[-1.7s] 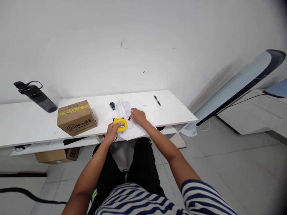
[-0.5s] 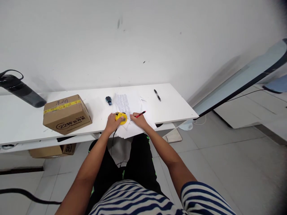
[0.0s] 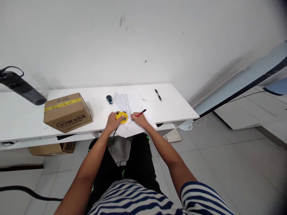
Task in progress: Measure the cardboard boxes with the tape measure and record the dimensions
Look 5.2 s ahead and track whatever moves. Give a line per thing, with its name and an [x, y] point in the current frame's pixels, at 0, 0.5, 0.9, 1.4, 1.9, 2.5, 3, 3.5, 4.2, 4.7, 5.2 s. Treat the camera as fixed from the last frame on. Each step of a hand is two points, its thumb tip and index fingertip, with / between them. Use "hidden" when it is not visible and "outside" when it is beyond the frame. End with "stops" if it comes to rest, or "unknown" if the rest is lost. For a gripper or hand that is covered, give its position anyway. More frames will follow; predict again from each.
yellow tape measure: [122, 118] [121, 117] [122, 118] [121, 118] [116, 117] [50, 108] [45, 114] [87, 98] [50, 101] [84, 107] [78, 103]
small cardboard box with yellow tape: [68, 113] [68, 113] [68, 113] [68, 113] [68, 113] [75, 119] [84, 118] [77, 114] [84, 117] [84, 115] [81, 115]
red pen: [140, 113] [140, 113] [141, 114] [140, 113] [133, 111] [125, 111] stops
left hand: [123, 116]/[123, 117] [122, 115]/[121, 116] [122, 116]/[121, 117] [123, 117]/[121, 119] [119, 119]/[117, 114] [46, 123]/[27, 116] [53, 123]/[44, 117] [51, 121]/[43, 115] [58, 117]/[46, 118] [61, 117]/[54, 111] [60, 116]/[53, 110]
right hand: [131, 115]/[136, 119] [131, 115]/[137, 119] [132, 116]/[137, 119] [132, 116]/[137, 120] [132, 113]/[135, 105] [42, 120]/[52, 103] [45, 121]/[46, 110] [86, 105]/[88, 96] [44, 107]/[52, 98] [81, 113]/[83, 104] [73, 108]/[78, 100]

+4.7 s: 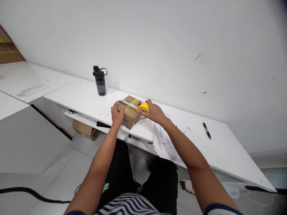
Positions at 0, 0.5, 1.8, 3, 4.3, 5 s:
yellow tape measure: [143, 107] [140, 102] [124, 100] [154, 105] [151, 116] [173, 130]
small cardboard box with yellow tape: [130, 112] [128, 111] [130, 116] [130, 112] [127, 106] [127, 106]
left hand: [122, 107]/[119, 101] [122, 106]/[118, 100] [120, 110]/[117, 102] [120, 108]/[121, 100] [130, 123]/[121, 107] [178, 131]/[169, 128]
right hand: [139, 111]/[142, 105] [136, 105]/[140, 100] [121, 105]/[120, 97] [153, 110]/[152, 103] [147, 122]/[152, 108] [177, 124]/[174, 120]

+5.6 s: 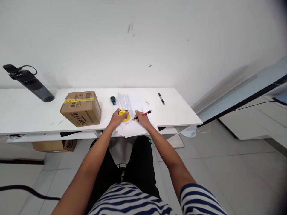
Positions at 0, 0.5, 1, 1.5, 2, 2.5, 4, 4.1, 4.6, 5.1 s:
yellow tape measure: [125, 115] [125, 115] [125, 116] [125, 115] [125, 115] [123, 116] [62, 103] stops
small cardboard box with yellow tape: [81, 109] [81, 109] [81, 109] [81, 109] [81, 109] [81, 109] [89, 117] [91, 117] [88, 117] [88, 118]
red pen: [143, 115] [143, 115] [143, 115] [143, 115] [144, 115] [142, 115] hidden hidden hidden [122, 133]
left hand: [128, 113]/[123, 113] [128, 113]/[123, 114] [128, 113]/[123, 114] [128, 113]/[122, 114] [128, 112]/[123, 114] [127, 113]/[122, 114] [67, 111]/[63, 106] [67, 111]/[64, 105] [66, 112]/[66, 105] [66, 112]/[68, 107]
right hand: [136, 110]/[135, 118] [134, 114]/[137, 120] [135, 114]/[137, 120] [136, 115]/[138, 120] [137, 114]/[140, 119] [136, 114]/[138, 120] [60, 110]/[63, 100] [60, 110]/[65, 101] [60, 111]/[63, 104] [59, 110]/[54, 93]

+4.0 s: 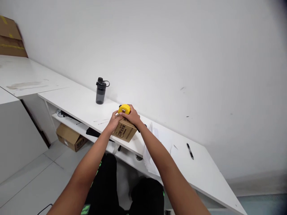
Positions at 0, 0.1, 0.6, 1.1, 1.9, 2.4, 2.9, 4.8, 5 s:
yellow tape measure: [125, 109] [126, 110] [126, 110] [126, 111] [140, 117] [146, 120] [148, 121] [128, 110] [128, 111]
left hand: [123, 116]/[119, 110] [123, 116]/[120, 110] [123, 116]/[122, 111] [123, 116]/[124, 113] [123, 116]/[120, 111] [121, 115]/[119, 110] [122, 115]/[120, 110] [127, 118]/[122, 110] [127, 119]/[124, 112]
right hand: [122, 113]/[125, 107] [122, 113]/[125, 109] [123, 114]/[124, 110] [122, 113]/[126, 101] [137, 119]/[138, 114] [142, 121]/[142, 117] [144, 123]/[145, 116] [126, 111]/[130, 99] [126, 112]/[129, 101]

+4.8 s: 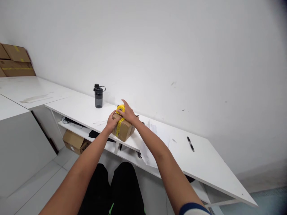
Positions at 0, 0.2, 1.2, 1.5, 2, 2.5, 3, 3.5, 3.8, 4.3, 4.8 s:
yellow tape measure: [121, 109] [121, 110] [143, 122] [143, 122] [141, 120] [133, 115] [119, 110] [138, 116] [135, 120] [131, 116] [130, 113]
left hand: [121, 117]/[117, 110] [121, 117]/[119, 112] [121, 117]/[119, 112] [121, 117]/[118, 112] [121, 117]/[118, 112] [120, 117]/[117, 112] [118, 117]/[115, 112] [111, 125]/[110, 124] [109, 119]/[109, 122] [121, 117]/[119, 113] [124, 120]/[124, 110]
right hand: [119, 110]/[122, 99] [119, 111]/[121, 101] [140, 125]/[144, 115] [141, 125]/[143, 115] [138, 123]/[142, 113] [130, 118]/[134, 107] [116, 113]/[119, 101] [139, 112]/[142, 111] [134, 116]/[138, 114] [129, 114]/[138, 108] [127, 115]/[134, 104]

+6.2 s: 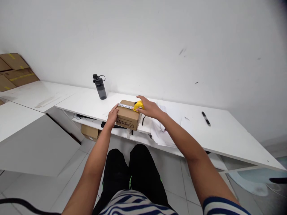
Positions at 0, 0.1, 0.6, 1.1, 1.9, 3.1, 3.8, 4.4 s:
yellow tape measure: [139, 106] [143, 107] [147, 108] [148, 108] [146, 108] [122, 101] [122, 98] [122, 98]
small cardboard box with yellow tape: [128, 115] [128, 115] [129, 114] [129, 115] [129, 115] [128, 116] [131, 113] [135, 110]
red pen: [167, 123] [167, 123] [167, 123] [167, 123] [167, 123] [167, 123] [175, 115] [185, 123]
right hand: [137, 110]/[136, 98] [141, 110]/[140, 98] [146, 112]/[146, 100] [146, 112]/[146, 101] [142, 112]/[144, 99] [121, 105]/[121, 95] [176, 119]/[171, 118] [173, 128]/[172, 123]

